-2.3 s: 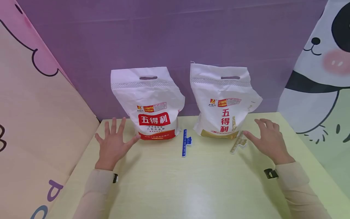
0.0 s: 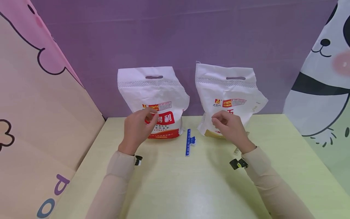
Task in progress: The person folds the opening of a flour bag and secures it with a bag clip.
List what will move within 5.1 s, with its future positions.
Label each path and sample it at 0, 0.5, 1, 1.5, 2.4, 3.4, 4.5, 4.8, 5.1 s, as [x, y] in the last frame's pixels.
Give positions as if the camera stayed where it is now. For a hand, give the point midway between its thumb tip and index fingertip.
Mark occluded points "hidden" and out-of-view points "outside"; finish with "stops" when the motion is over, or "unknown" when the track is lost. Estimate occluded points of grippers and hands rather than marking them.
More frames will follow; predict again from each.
left hand: [154, 115] [157, 107] [160, 99] [162, 91] [161, 77] [161, 70] [163, 73] stops
right hand: [206, 120] [200, 118] [195, 115] [190, 112] [183, 103] [181, 99] [179, 97] stops

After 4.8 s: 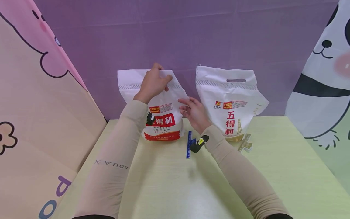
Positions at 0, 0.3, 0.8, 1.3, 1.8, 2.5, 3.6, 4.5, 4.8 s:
left hand: [164, 75] [165, 76] [165, 77] [162, 80] [160, 80] [162, 87] [162, 88] [159, 82] [157, 82]
right hand: [181, 98] [181, 98] [182, 96] [181, 99] [180, 100] [179, 101] [178, 103] stops

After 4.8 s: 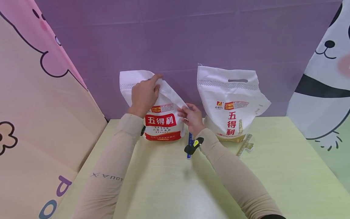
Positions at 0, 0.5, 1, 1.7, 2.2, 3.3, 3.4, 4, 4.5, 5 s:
right hand: [179, 105] [179, 105] [180, 105] [180, 104] [180, 105] [180, 105] [180, 105] [182, 106] [185, 110] [189, 123]

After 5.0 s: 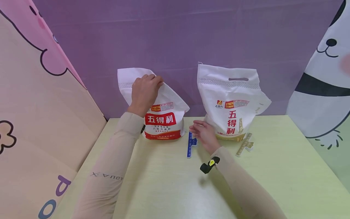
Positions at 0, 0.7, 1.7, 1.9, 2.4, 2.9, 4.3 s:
blue bag clip: [191, 143] [191, 143] [190, 144] [191, 144] [190, 144] [192, 145] [191, 133]
right hand: [189, 122] [191, 137] [189, 143] [189, 143] [189, 143] [191, 142] [191, 131]

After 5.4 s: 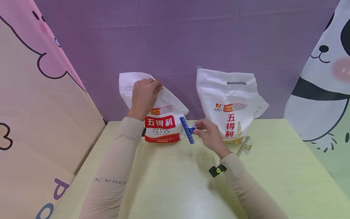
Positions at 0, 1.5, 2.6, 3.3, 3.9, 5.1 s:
blue bag clip: [188, 130] [182, 106] [181, 100] [178, 98] [177, 98] [175, 99]
right hand: [188, 127] [183, 103] [182, 96] [180, 95] [178, 94] [175, 96]

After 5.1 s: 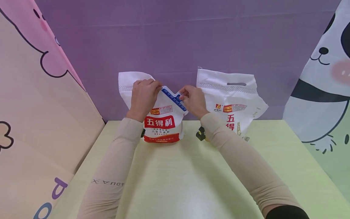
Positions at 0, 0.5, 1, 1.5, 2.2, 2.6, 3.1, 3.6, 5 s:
left hand: [158, 87] [158, 87] [159, 87] [159, 87] [159, 87] [160, 88] [159, 88] [160, 88] [178, 97]
right hand: [175, 96] [175, 96] [175, 96] [174, 97] [174, 97] [174, 98] [175, 98] [180, 103] [215, 117]

